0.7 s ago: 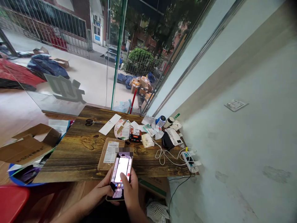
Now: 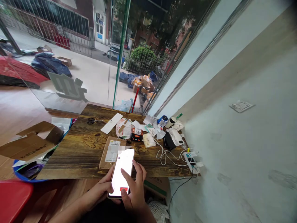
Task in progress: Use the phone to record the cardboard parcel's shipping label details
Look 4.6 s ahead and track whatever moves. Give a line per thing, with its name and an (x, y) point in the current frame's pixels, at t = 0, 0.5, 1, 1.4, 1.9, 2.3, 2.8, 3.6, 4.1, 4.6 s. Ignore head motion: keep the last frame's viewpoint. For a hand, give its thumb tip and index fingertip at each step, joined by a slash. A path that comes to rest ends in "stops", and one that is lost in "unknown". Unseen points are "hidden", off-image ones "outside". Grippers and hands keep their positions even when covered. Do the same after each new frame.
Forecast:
smartphone: (122, 173) (123, 174) (123, 174) (123, 175) (123, 175) (122, 175) (122, 175) (123, 180) (110, 161) (109, 162)
left hand: (111, 192)/(112, 163) (112, 192)/(115, 162) (112, 192)/(115, 163) (113, 190)/(117, 163) (115, 185)/(119, 162) (117, 178)/(117, 163) (119, 176)/(119, 162) (119, 179)/(118, 168) (109, 161)/(108, 154) (107, 162)/(108, 155)
right hand: (122, 189)/(122, 170) (132, 172)/(129, 162) (128, 178)/(125, 168) (128, 176)/(125, 168) (126, 177)/(126, 168) (123, 189)/(125, 167) (126, 183)/(125, 167) unknown

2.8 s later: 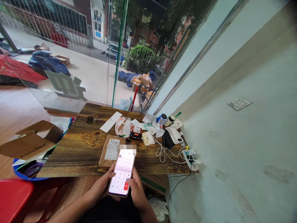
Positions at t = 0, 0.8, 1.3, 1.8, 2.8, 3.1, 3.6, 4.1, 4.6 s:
smartphone: (122, 172) (122, 177) (110, 159) (109, 160) (115, 164) (120, 165) (135, 160) (141, 156) (138, 155)
left hand: (118, 173)/(119, 160) (119, 176)/(118, 166) (108, 158)/(108, 152) (106, 159)/(107, 153) (110, 164)/(110, 156) (116, 167)/(119, 157) (132, 163)/(129, 152) (138, 159)/(136, 150) (134, 161)/(135, 149)

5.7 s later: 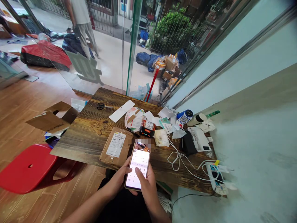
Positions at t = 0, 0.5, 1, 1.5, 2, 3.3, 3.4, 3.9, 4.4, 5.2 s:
left hand: (133, 169)/(138, 154) (131, 171)/(134, 153) (131, 172)/(135, 154) (130, 175)/(134, 154) (130, 176)/(136, 155) (130, 177)/(134, 153) (130, 177)/(134, 154) (130, 178)/(134, 154) (128, 180)/(135, 154) (133, 167)/(136, 152)
right hand: (136, 167)/(139, 159) (141, 175)/(138, 160) (139, 180)/(138, 162) (137, 175)/(138, 162) (138, 175)/(138, 162) (139, 174)/(139, 160) (139, 175)/(138, 160) (136, 174)/(138, 160) (136, 175)/(138, 161) (134, 177)/(138, 161)

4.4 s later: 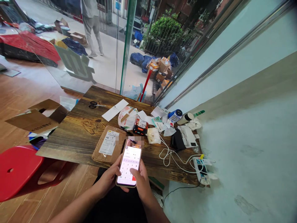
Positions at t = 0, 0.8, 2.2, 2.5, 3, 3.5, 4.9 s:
smartphone: (129, 163) (130, 162) (130, 167) (130, 168) (130, 169) (130, 169) (130, 172)
left hand: (121, 175)/(128, 150) (126, 162)/(129, 149) (123, 167)/(129, 151) (123, 169)/(130, 153) (123, 169)/(130, 154) (122, 169)/(129, 155) (124, 175)/(132, 156)
right hand: (128, 169)/(131, 157) (127, 171)/(131, 156) (133, 170)/(134, 157) (130, 172)/(133, 157) (127, 179)/(132, 159) (131, 171)/(133, 158) (131, 183)/(132, 162)

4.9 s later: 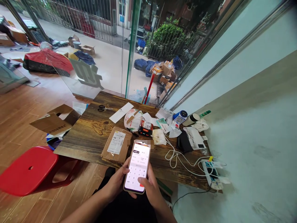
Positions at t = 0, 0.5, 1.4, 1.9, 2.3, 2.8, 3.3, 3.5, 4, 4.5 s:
smartphone: (137, 168) (138, 167) (138, 168) (137, 167) (137, 166) (135, 166) (124, 165) (118, 165) (111, 157) (109, 157)
left hand: (132, 169)/(139, 154) (132, 172)/(135, 153) (132, 170)/(134, 153) (131, 167)/(136, 155) (131, 166)/(134, 152) (130, 166)/(132, 154) (119, 166)/(121, 155) (114, 164)/(117, 154) (106, 157)/(111, 146) (105, 157)/(111, 147)
right hand: (138, 177)/(139, 159) (139, 170)/(140, 158) (142, 163)/(140, 157) (143, 174)/(139, 160) (141, 170)/(139, 159) (138, 162)/(138, 154) (124, 162)/(126, 154) (122, 164)/(121, 156) (118, 157)/(115, 151) (106, 168)/(110, 154)

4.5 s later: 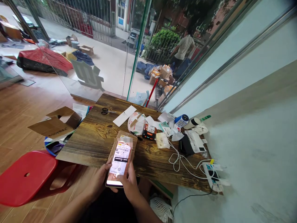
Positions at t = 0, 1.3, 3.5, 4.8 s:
smartphone: (119, 163) (122, 164) hidden (142, 161)
left hand: (116, 163)/(120, 152) (118, 164)/(119, 153) (106, 146)/(103, 142) (106, 147)/(103, 144)
right hand: (119, 175)/(121, 160) (129, 176)/(124, 159) unknown

